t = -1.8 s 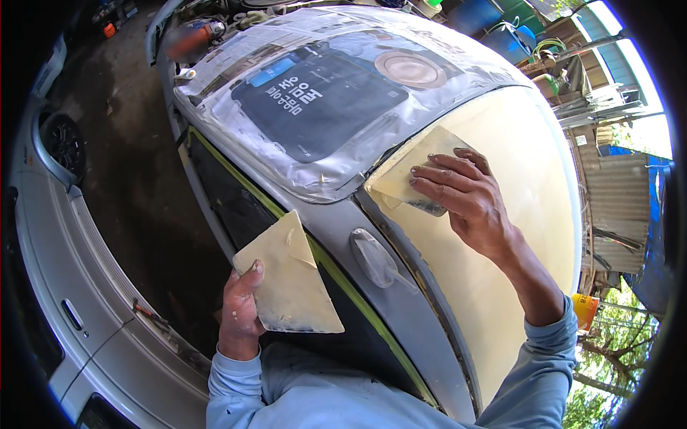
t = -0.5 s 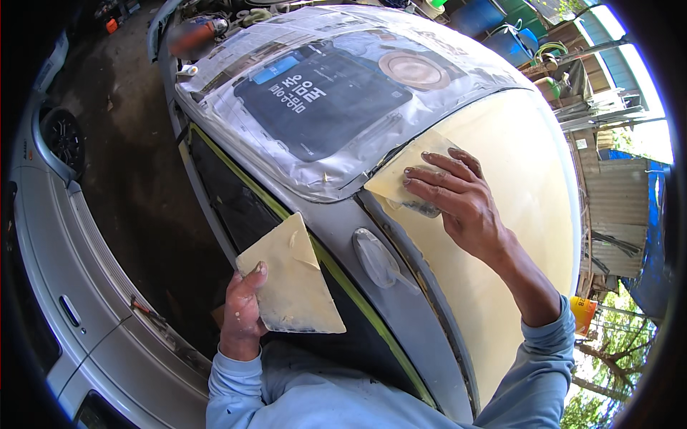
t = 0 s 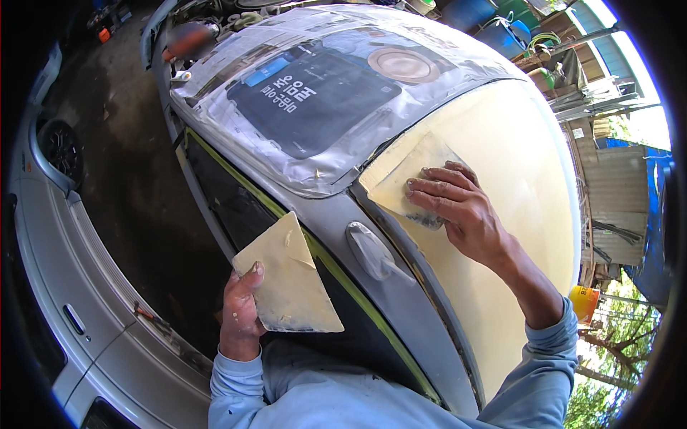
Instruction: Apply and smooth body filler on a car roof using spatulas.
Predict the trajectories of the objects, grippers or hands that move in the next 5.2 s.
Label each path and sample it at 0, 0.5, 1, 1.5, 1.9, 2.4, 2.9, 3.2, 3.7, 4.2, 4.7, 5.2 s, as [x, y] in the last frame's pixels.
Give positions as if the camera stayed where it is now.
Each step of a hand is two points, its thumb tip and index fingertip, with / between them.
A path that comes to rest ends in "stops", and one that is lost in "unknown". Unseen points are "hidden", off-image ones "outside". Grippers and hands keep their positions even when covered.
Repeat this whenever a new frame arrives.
filler-coated yellowish spatula: [288, 279] [291, 284] [282, 300] [410, 409] [363, 391] [365, 396] [300, 388] [288, 377] [289, 364] [284, 359] [276, 358] [364, 422]
gray spatula with dark blotches: [419, 180] [444, 220] [489, 248] [455, 371] [425, 423] [465, 419] [493, 249] [484, 235] [466, 210] [438, 179] [431, 159] [415, 390]
left hand: [254, 267]/[269, 241] [258, 271]/[271, 246] [255, 300]/[257, 263] [386, 418]/[422, 426] [344, 400]/[394, 412] [345, 409]/[390, 417] [299, 391]/[314, 390] [291, 384]/[302, 371] [292, 372]/[300, 363] [288, 369]/[293, 356] [281, 366]/[286, 355] outside
right hand: [449, 211]/[410, 193] [468, 250]/[437, 234] [505, 270]/[483, 255] [475, 378]/[471, 355] [455, 415]/[452, 403] [491, 419]/[509, 397] [498, 256]/[514, 239] [490, 242]/[505, 227] [473, 213]/[490, 198] [446, 185]/[463, 167] [443, 164]/[460, 140] [429, 400]/[423, 364]

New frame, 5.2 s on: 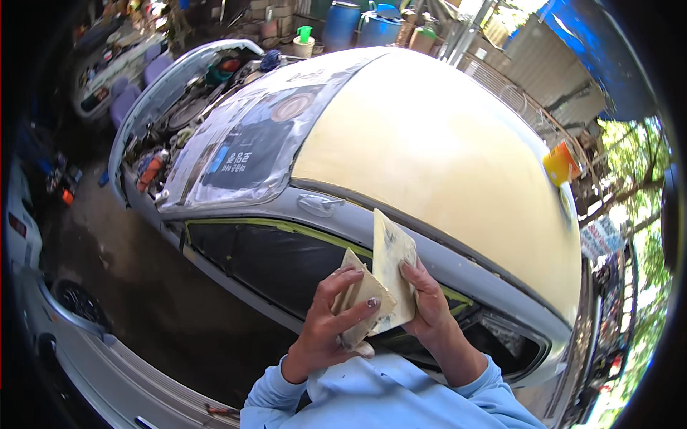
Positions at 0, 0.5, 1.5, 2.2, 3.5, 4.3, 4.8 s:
filler-coated yellowish spatula: [362, 298] [404, 327] [473, 341] [508, 308] [520, 156] [542, 241] [524, 161]
gray spatula with dark blotches: [394, 266] [475, 333] [512, 360] [519, 310] [530, 322] [537, 247] [546, 287]
left hand: [380, 354]/[379, 305] [404, 361]/[434, 333] [449, 373]/[490, 354] [489, 340]/[516, 322] [524, 157]/[517, 155] [527, 262]/[553, 254] [517, 159]/[527, 161]
right hand: [406, 263]/[388, 247] [488, 330]/[485, 312] [521, 358]/[520, 345] [529, 314]/[525, 301] [546, 324]/[532, 322] [542, 257]/[537, 247] [557, 291]/[553, 281]

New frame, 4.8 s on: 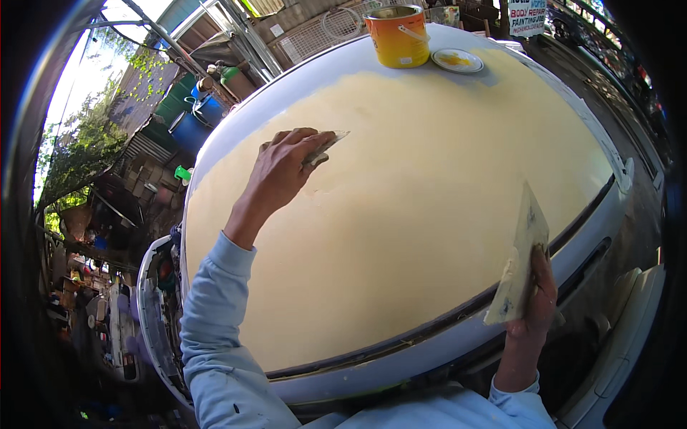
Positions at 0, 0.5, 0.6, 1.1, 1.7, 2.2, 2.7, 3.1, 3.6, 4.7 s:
filler-coated yellowish spatula: [324, 146] [308, 177] [301, 181] [319, 228] [395, 264] [477, 326] [392, 264] [366, 86] [401, 71] [343, 69]
gray spatula with dark blotches: [521, 257] [529, 262] [524, 261] [465, 253] [494, 257] [516, 262] [562, 224] [592, 214] [604, 223] [608, 228]
left hand: [315, 160]/[328, 139] [299, 182]/[318, 178] [292, 188]/[312, 185] [311, 246]/[320, 201] [405, 308]/[447, 281] [448, 358]/[504, 343] [382, 278]/[430, 255] [359, 94]/[371, 86] [395, 74]/[401, 69] [329, 71]/[344, 66]
right hand: [543, 249]/[528, 230] [540, 283]/[542, 248] [528, 308]/[538, 249] [480, 252]/[487, 222] [512, 262]/[509, 232] [536, 272]/[522, 245] [563, 247]/[583, 213] [592, 231]/[609, 215] [587, 249]/[611, 228] [591, 259]/[615, 233]

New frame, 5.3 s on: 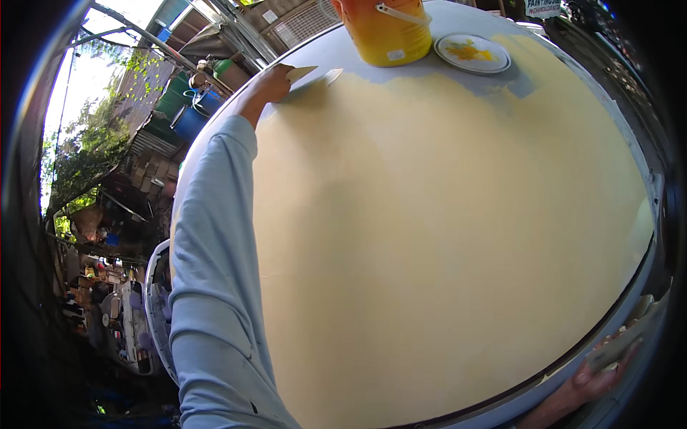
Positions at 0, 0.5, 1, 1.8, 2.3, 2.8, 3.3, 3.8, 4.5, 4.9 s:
filler-coated yellowish spatula: [297, 74] [311, 87] [327, 78] [290, 79] [288, 87] [271, 88] [299, 105] [287, 110] [276, 131] [215, 381]
gray spatula with dark blotches: [625, 338] [626, 337] [624, 338] [608, 308] [625, 323] [626, 321] [627, 323] [626, 326] [622, 304] [436, 392]
left hand: [289, 82]/[298, 72] [304, 84]/[301, 76] [314, 91]/[317, 83] [281, 88]/[282, 79] [283, 93]/[284, 88] [271, 93]/[271, 86] [287, 106]/[290, 97] [273, 124]/[277, 115] [264, 132]/[269, 120] [194, 409]/[199, 347]
right hand: [594, 376]/[638, 337] [591, 376]/[636, 337] [592, 374]/[636, 336] [620, 323]/[631, 292] [587, 361]/[631, 333] [591, 354]/[632, 330] [597, 354]/[632, 333] [600, 358]/[635, 333] [594, 336]/[630, 313] [456, 412]/[480, 359]

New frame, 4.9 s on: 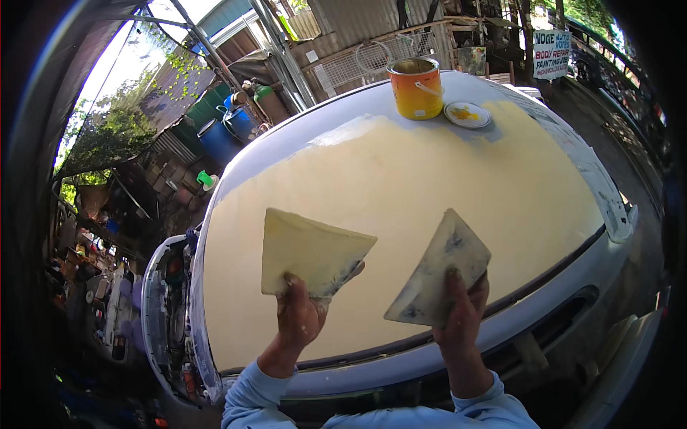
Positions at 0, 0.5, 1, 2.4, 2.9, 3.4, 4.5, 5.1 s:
filler-coated yellowish spatula: [311, 253] [386, 387] [349, 364] [408, 400] [428, 399] [516, 312] [580, 315] [582, 317]
gray spatula with dark blotches: [443, 270] [449, 348] outside [349, 417] [352, 418] [335, 317] [307, 134] [303, 132]
left hand: [288, 273]/[301, 235] [368, 384]/[374, 371] [327, 393]/[343, 366] [329, 426]/[323, 412] [346, 425]/[352, 408] [318, 324]/[344, 312] [305, 138]/[306, 134] [305, 139]/[305, 135]
right hand: [458, 274]/[464, 253] [458, 360]/[473, 332] outside/[388, 418] [419, 407]/[437, 380] [445, 403]/[454, 378] [503, 333]/[538, 310] [586, 330]/[590, 325] [587, 331]/[592, 326]

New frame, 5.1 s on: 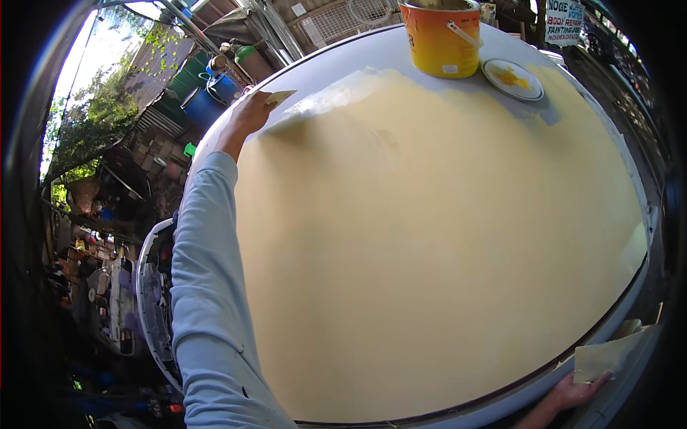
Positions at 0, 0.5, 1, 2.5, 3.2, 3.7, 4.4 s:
filler-coated yellowish spatula: [606, 356] [605, 353] [604, 363] [614, 352] [609, 370] [613, 358] [596, 323]
gray spatula with dark blotches: [279, 98] [265, 113] hidden [268, 130] [385, 76] [290, 116] [184, 337]
left hand: [281, 106]/[282, 100] [261, 124]/[263, 119] [307, 85]/[301, 83] [254, 133]/[267, 126] [346, 69]/[358, 67] [278, 115]/[291, 112] [190, 364]/[160, 321]
right hand: [607, 377]/[613, 367] [608, 375]/[612, 362] [606, 374]/[616, 361] [618, 369]/[624, 357] [611, 383]/[616, 375] [616, 371]/[622, 363] [583, 334]/[606, 330]

